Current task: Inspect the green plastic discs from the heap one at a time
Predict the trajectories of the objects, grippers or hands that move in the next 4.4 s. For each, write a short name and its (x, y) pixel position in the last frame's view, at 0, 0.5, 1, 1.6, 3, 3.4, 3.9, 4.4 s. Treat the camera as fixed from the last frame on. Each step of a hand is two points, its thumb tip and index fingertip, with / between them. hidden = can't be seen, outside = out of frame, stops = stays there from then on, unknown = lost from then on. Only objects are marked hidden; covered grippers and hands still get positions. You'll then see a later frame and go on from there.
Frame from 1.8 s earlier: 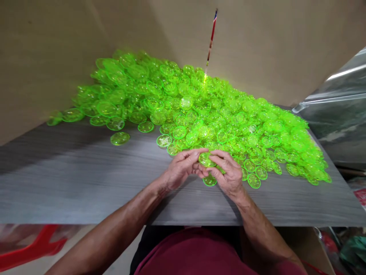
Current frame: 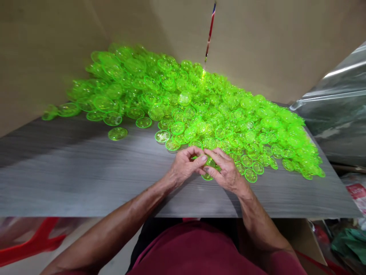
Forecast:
green plastic disc: (209, 162) (210, 180) (213, 199) (219, 203) (236, 191) (236, 191) (230, 193) (230, 200)
left hand: (211, 158)/(204, 157) (214, 187)/(215, 177) (216, 199)/(216, 200) (221, 206)/(224, 200) (206, 177)/(207, 172) (206, 177)/(208, 171) (206, 176)/(208, 170) (231, 207)/(235, 196)
right hand: (204, 167)/(200, 149) (215, 186)/(209, 178) (216, 203)/(210, 195) (227, 210)/(219, 197) (239, 168)/(241, 150) (233, 169)/(232, 155) (224, 196)/(228, 181) (230, 205)/(230, 192)

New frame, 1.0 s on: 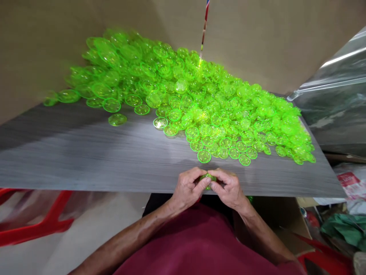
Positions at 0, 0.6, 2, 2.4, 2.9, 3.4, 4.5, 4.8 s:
green plastic disc: (208, 178) (212, 179) (230, 173) (230, 173) (224, 175) (222, 177) (220, 188) (226, 192)
left hand: (210, 177)/(210, 179) (214, 181)/(217, 177) (202, 160)/(203, 156) (202, 161)/(204, 156) (202, 159)/(203, 154) (223, 182)/(227, 174) (223, 181)/(221, 178) (224, 192)/(228, 188)
right hand: (210, 180)/(204, 174) (219, 184)/(212, 172) (233, 152)/(235, 136) (228, 154)/(226, 140) (218, 177)/(222, 164) (223, 182)/(223, 169) (221, 198)/(222, 183) (221, 196)/(223, 190)

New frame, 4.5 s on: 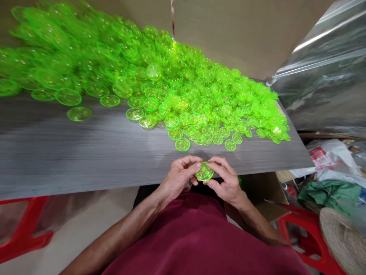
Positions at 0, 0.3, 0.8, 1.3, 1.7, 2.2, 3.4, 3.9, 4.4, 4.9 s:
green plastic disc: (204, 172) (210, 174) (211, 177) (249, 158) stops
green plastic disc: (230, 145) (230, 145) (230, 145) (230, 145) (229, 146) (195, 157) (190, 157) (192, 162) (182, 160) (188, 161)
green plastic disc: hidden hidden hidden hidden hidden hidden (206, 152) (204, 151) (202, 149) (212, 166)
left hand: (205, 164)/(204, 163) (206, 174)/(210, 170) (211, 179)/(214, 176) (203, 164)/(206, 163) (201, 169)/(204, 168) (191, 160)/(194, 153) (189, 162)/(192, 151) (191, 164)/(194, 156) (182, 165)/(182, 152) (186, 169)/(191, 153)
right hand: (205, 180)/(204, 165) (204, 179)/(206, 172) (209, 180)/(207, 175) (248, 163)/(249, 157) (227, 155)/(225, 153) (206, 155)/(199, 153) (205, 157)/(204, 150) (172, 138)/(173, 138) (184, 132)/(182, 135) (211, 160)/(206, 160)

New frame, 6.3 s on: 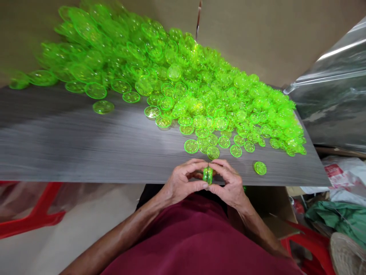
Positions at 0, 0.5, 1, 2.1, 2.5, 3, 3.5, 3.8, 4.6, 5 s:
green plastic disc: (206, 175) (208, 176) (207, 176) (205, 178) (205, 181) (209, 179) (208, 182) (210, 184) (210, 173) (208, 174)
left hand: (208, 186)/(211, 167) (210, 187)/(211, 169) (211, 186)/(207, 169) (207, 168)/(203, 177) (210, 169)/(203, 176) (207, 183)/(211, 175) (206, 185)/(211, 176) (208, 187)/(213, 179) (209, 179)/(211, 166) (208, 176)/(210, 171)
right hand: (206, 184)/(207, 164) (207, 184)/(209, 165) (207, 187)/(205, 168) (202, 189)/(202, 165) (203, 188)/(202, 174) (207, 181)/(208, 176) (209, 188)/(206, 177) (211, 191)/(208, 181) (216, 176)/(214, 161) (215, 180)/(207, 170)

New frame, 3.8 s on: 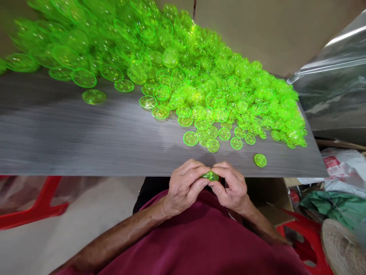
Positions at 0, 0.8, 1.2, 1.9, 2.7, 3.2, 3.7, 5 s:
green plastic disc: (210, 176) (211, 165) (209, 166) (208, 161) (242, 159) (251, 155) stops
green plastic disc: (213, 145) (213, 145) (213, 145) (213, 145) (213, 145) (209, 143) (191, 140) (172, 135)
left hand: (208, 179)/(213, 171) (209, 171)/(211, 158) (209, 168)/(210, 163) (207, 163)/(206, 151) (212, 164)/(216, 157) (209, 150)/(213, 148) (188, 146)/(192, 140) (168, 134)/(170, 129)
right hand: (211, 183)/(208, 173) (217, 168)/(214, 153) (216, 172)/(207, 162) (208, 168)/(207, 161) (246, 159)/(245, 151) (247, 156)/(242, 151) (205, 146)/(199, 139) (181, 122)/(178, 113)

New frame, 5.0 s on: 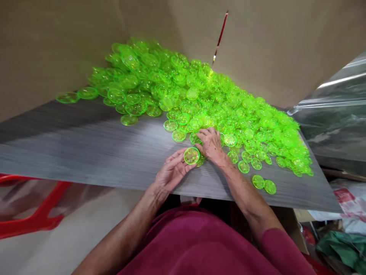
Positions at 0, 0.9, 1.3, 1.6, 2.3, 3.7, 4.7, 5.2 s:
green plastic disc: (192, 156) (208, 165) (209, 166) (210, 167) (218, 170) (214, 177) (220, 187) (214, 183)
left hand: (186, 154)/(188, 150) (203, 169)/(203, 161) (204, 171)/(203, 162) (205, 173)/(206, 161) (213, 184)/(217, 162) (215, 169)/(214, 168) (217, 189)/(220, 182) (217, 173)/(213, 177)
right hand: (195, 144)/(193, 136) (203, 172)/(205, 154) (206, 171)/(209, 156) (207, 174)/(208, 156) (211, 175)/(216, 161) (217, 186)/(217, 165) (220, 191)/(214, 182) (218, 187)/(216, 172)

